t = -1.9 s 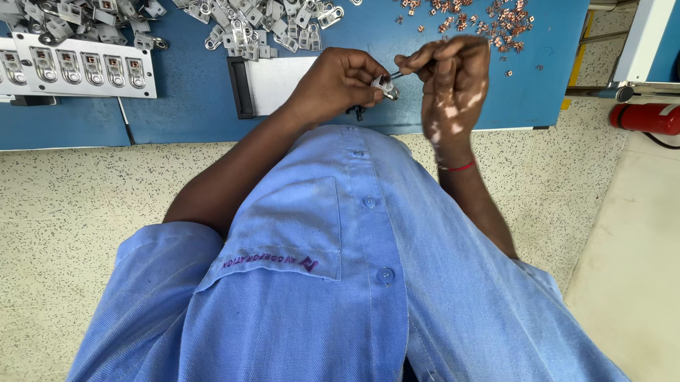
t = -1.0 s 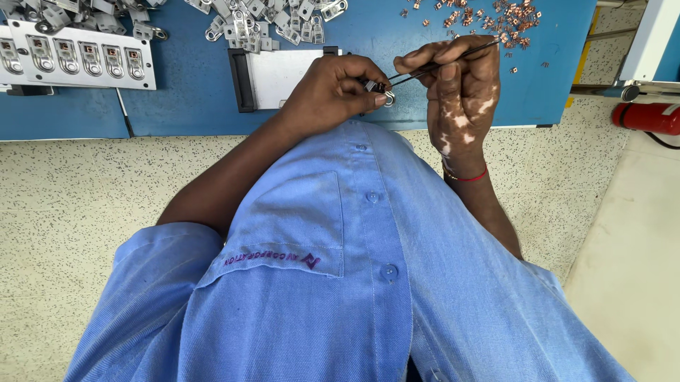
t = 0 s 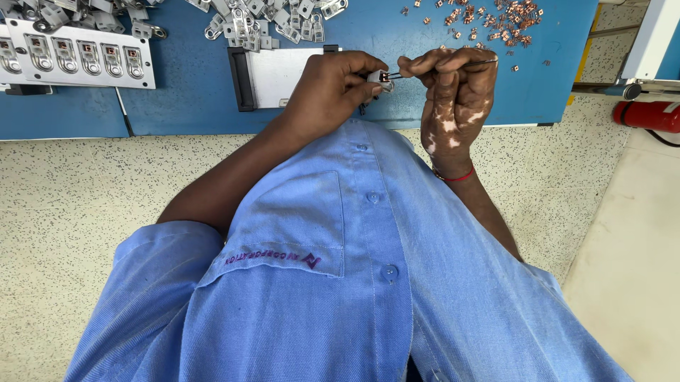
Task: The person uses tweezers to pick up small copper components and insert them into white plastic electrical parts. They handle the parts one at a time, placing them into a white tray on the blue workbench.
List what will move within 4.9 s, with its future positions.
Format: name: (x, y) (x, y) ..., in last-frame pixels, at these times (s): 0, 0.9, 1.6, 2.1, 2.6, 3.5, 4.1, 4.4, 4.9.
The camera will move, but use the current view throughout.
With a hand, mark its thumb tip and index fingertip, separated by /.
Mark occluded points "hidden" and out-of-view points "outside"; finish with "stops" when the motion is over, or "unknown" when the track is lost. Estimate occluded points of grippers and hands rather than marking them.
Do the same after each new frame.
black tweezers: (438, 69) hidden hidden hidden (469, 100) (437, 75) (418, 69) (413, 85) (418, 81)
white plastic part with metal tab: (380, 80) (291, 53) (227, 92) (270, 128) hidden hidden hidden hidden hidden
small black pin: hidden hidden hidden hidden hidden hidden (385, 70) (381, 81) (401, 75)
left hand: (381, 86)/(385, 67) (289, 64)/(288, 48) (237, 106)/(230, 87) (277, 138)/(274, 124) (293, 69)/(288, 48) (402, 67)/(408, 61) (379, 70)/(377, 71) (376, 77)/(374, 76) (304, 44)/(309, 31)
right hand: (444, 69)/(444, 65) (441, 116)/(454, 88) unknown

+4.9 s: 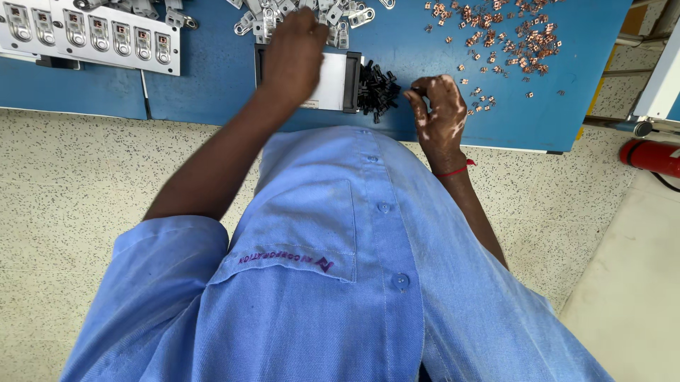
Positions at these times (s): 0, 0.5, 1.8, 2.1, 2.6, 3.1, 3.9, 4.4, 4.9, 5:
black tweezers: (425, 97) (423, 89) (442, 71) (424, 85) (438, 82) (458, 106) (434, 92) (437, 105) (406, 123) (400, 126)
white plastic part with metal tab: hidden hidden (393, 84) (357, 90) hidden hidden hidden hidden hidden hidden
small black pin: hidden hidden hidden hidden hidden hidden (421, 91) (423, 98) (402, 122) (398, 127)
left hand: (313, 50)/(320, 38) (294, 43)/(300, 32) (389, 91)/(397, 72) (354, 94)/(363, 81) (178, 5)/outside (392, 93)/(398, 91) (415, 99)/(421, 90) (419, 106)/(423, 95) (389, 123)/(386, 116) (384, 130)/(380, 121)
right hand: (405, 86)/(415, 88) (406, 87)/(414, 85) (449, 74)/(448, 67) (424, 88)/(420, 85) (433, 79)/(440, 81) (441, 108)/(450, 109) (424, 95)/(426, 96) (421, 103)/(425, 104) (391, 123)/(395, 123) (385, 128)/(387, 129)

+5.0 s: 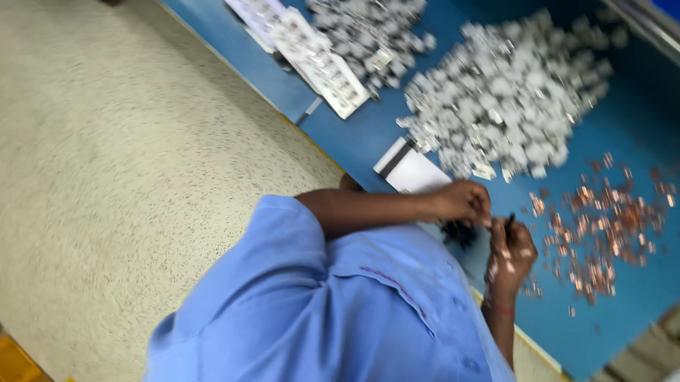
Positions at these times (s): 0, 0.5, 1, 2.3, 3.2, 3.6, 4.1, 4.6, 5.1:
black tweezers: (510, 227) (492, 236) (488, 222) (578, 204) (552, 208) (558, 165) (544, 167) (528, 170) (518, 176)
white plastic part with metal tab: hidden hidden (443, 178) (526, 190) hidden hidden hidden hidden hidden
pile of white plastic parts: (505, 98) (505, 98) (505, 98) (505, 98) (505, 98) (492, 132) (480, 130) (489, 128) (496, 135)
small black pin: (500, 226) (473, 236) (470, 219) hidden hidden hidden hidden hidden hidden
left hand: (486, 222)/(485, 214) (428, 155)/(412, 131) (448, 191)/(442, 178) (521, 197)/(533, 186) (418, 95)/(411, 73) (447, 103)/(424, 69) (488, 116)/(467, 87) (425, 147)/(429, 103) (425, 140)/(449, 99)
right hand: (495, 222)/(496, 224) (476, 238)/(478, 227) (473, 224)/(478, 215) (574, 205)/(573, 201) (554, 204)/(546, 201) (577, 149)/(582, 144) (511, 129)/(522, 115) (528, 170)/(520, 165) (520, 177)/(514, 173)

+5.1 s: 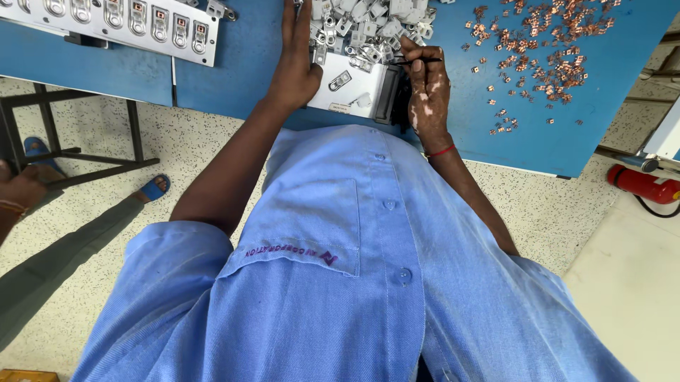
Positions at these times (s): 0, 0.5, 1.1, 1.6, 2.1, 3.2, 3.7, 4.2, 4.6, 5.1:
black tweezers: (416, 60) (464, 73) (479, 87) (486, 91) (485, 96) (454, 137) (452, 143) (449, 148) (448, 153) (460, 117)
pile of white plastic parts: (367, 23) (377, 25) (377, 25) (377, 25) (377, 25) (329, 16) (351, 44) (351, 57) (382, 31) outside
left hand: (311, 65)/(305, 1) (365, 125)/(382, 95) unknown
right hand: (417, 61)/(412, 59) (465, 73)/(458, 69) (485, 86)/(479, 82) (496, 91)/(490, 86) (494, 95)/(488, 92) (464, 135)/(456, 136) unknown

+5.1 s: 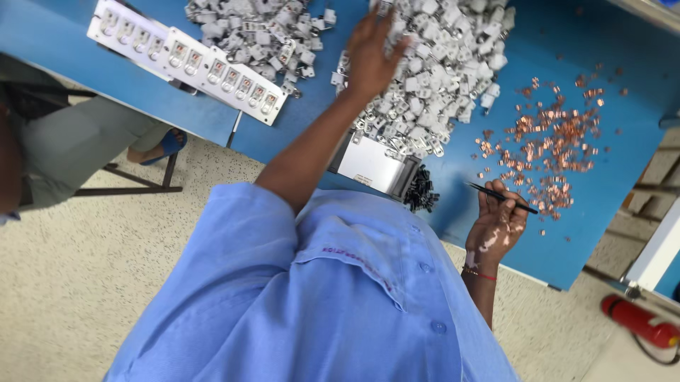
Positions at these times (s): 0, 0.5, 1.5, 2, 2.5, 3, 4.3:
black tweezers: (503, 197) (507, 173) (511, 188) (517, 190) (518, 195) (570, 177) (522, 162)
pile of white plastic parts: (430, 66) (436, 76) (438, 81) (442, 74) (431, 85) stops
left hand: (411, 42)/(395, 8) (399, 44)/(383, 18) (382, 50)/(370, 22) (389, 37)/(379, 7) unknown
right hand: (515, 200)/(508, 194) (520, 169)/(512, 168) (524, 174)/(514, 176) (525, 182)/(516, 183) (533, 184)/(524, 185) (557, 171)/(551, 174) (501, 155)/(507, 156)

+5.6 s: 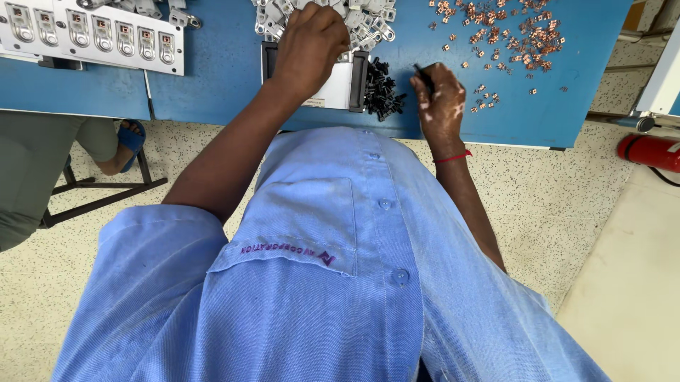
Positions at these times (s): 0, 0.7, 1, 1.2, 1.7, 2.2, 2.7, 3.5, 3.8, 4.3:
black tweezers: (426, 80) (444, 72) (441, 74) (421, 80) (441, 72) (418, 89) (464, 68) (468, 135) (456, 138) (451, 136)
white plastic part with metal tab: hidden (328, 62) (340, 65) (365, 86) (389, 87) (386, 89) hidden hidden hidden hidden
small black pin: hidden (421, 72) (418, 75) (396, 79) hidden hidden hidden hidden hidden hidden
left hand: (343, 49)/(343, 42) (315, 65)/(333, 51) (338, 75)/(336, 60) (366, 96)/(361, 82) (384, 96)/(387, 80) (382, 100)/(386, 86) outside (398, 140)/(401, 138) (404, 148)/(404, 147) (413, 127)/(417, 120)
right hand: (411, 77)/(419, 80) (422, 71)/(428, 70) (422, 72)/(425, 72) (405, 79)/(408, 79) (440, 72)/(435, 68) (421, 88)/(420, 82) (466, 69)/(469, 69) (447, 132)/(454, 136) (437, 135)/(444, 135) (425, 135)/(437, 133)

